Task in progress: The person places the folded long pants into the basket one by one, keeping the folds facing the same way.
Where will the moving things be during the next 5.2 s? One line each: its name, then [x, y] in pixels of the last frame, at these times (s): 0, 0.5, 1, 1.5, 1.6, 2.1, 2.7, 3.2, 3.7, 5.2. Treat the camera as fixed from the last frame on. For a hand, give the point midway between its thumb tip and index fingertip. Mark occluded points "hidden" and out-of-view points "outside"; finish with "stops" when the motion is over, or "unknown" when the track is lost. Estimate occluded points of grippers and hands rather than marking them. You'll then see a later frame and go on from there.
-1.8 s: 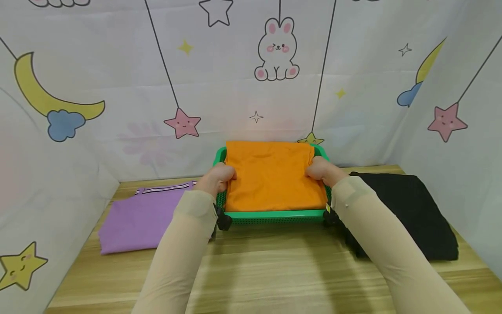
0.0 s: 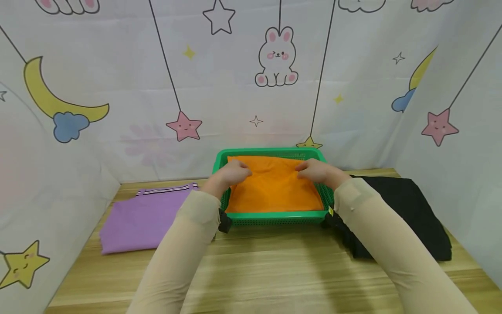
left hand: [246, 171] [248, 180] [248, 191] [246, 195] [246, 195] [246, 193] [244, 191] [244, 191] [247, 189] [249, 185]
right hand: [291, 172] [293, 181] [296, 187] [294, 195] [294, 195] [295, 192] [296, 190] [297, 187] [296, 186] [290, 184]

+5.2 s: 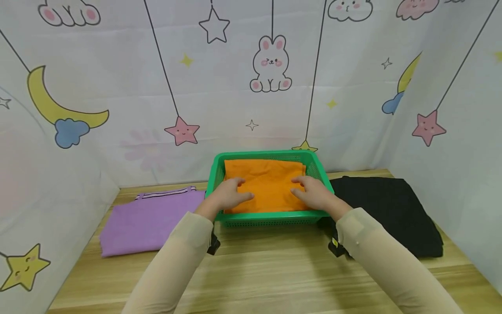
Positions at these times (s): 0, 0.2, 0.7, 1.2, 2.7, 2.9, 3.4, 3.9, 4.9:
left hand: [245, 187] [246, 187] [248, 187] [250, 185] [252, 186] [253, 187] [255, 190] [259, 190] [265, 191]

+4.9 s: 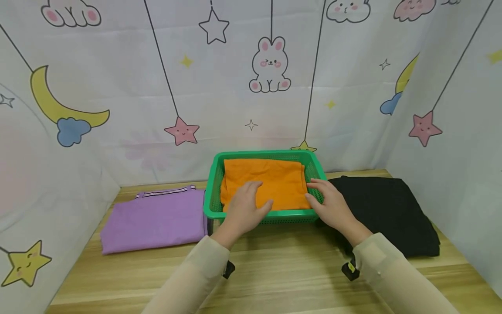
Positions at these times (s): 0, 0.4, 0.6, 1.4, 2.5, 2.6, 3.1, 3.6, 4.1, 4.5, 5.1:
left hand: [263, 191] [266, 191] [267, 192] [274, 196] [282, 198] [282, 198] [286, 199] [286, 200] [286, 201] [288, 204] [291, 206]
right hand: [301, 189] [303, 189] [305, 189] [309, 189] [315, 189] [315, 189] [319, 189] [319, 189] [320, 189] [322, 190] [325, 191]

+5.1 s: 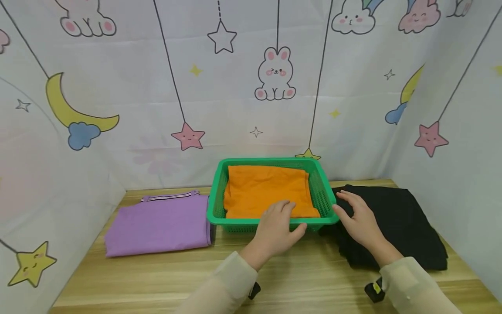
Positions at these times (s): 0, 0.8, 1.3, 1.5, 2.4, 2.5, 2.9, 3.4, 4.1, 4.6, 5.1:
right hand: [329, 198] [334, 202] [337, 203] [337, 205] [341, 208] [342, 209] unknown

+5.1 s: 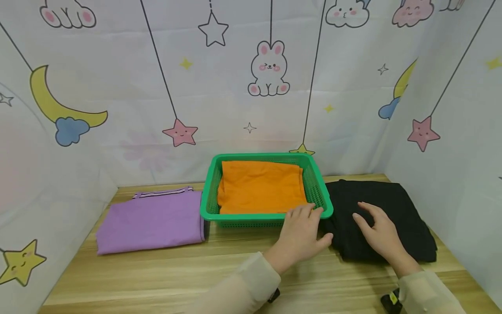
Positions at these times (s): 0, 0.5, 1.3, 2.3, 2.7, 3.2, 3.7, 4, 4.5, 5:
left hand: [321, 219] [326, 222] [333, 226] [345, 236] [351, 242] [349, 242] [347, 242] [347, 239] [342, 236] [340, 231]
right hand: [350, 207] [353, 208] [358, 208] [368, 209] [371, 210] [373, 210] [376, 212] [379, 212] [385, 211] [392, 210]

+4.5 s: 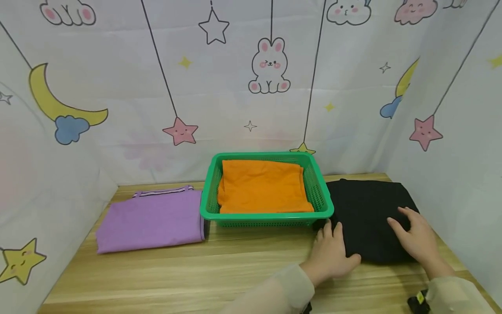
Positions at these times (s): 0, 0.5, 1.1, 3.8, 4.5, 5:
left hand: [344, 235] [342, 231] [337, 226] [338, 223] stops
right hand: [387, 211] [394, 210] [400, 208] unknown

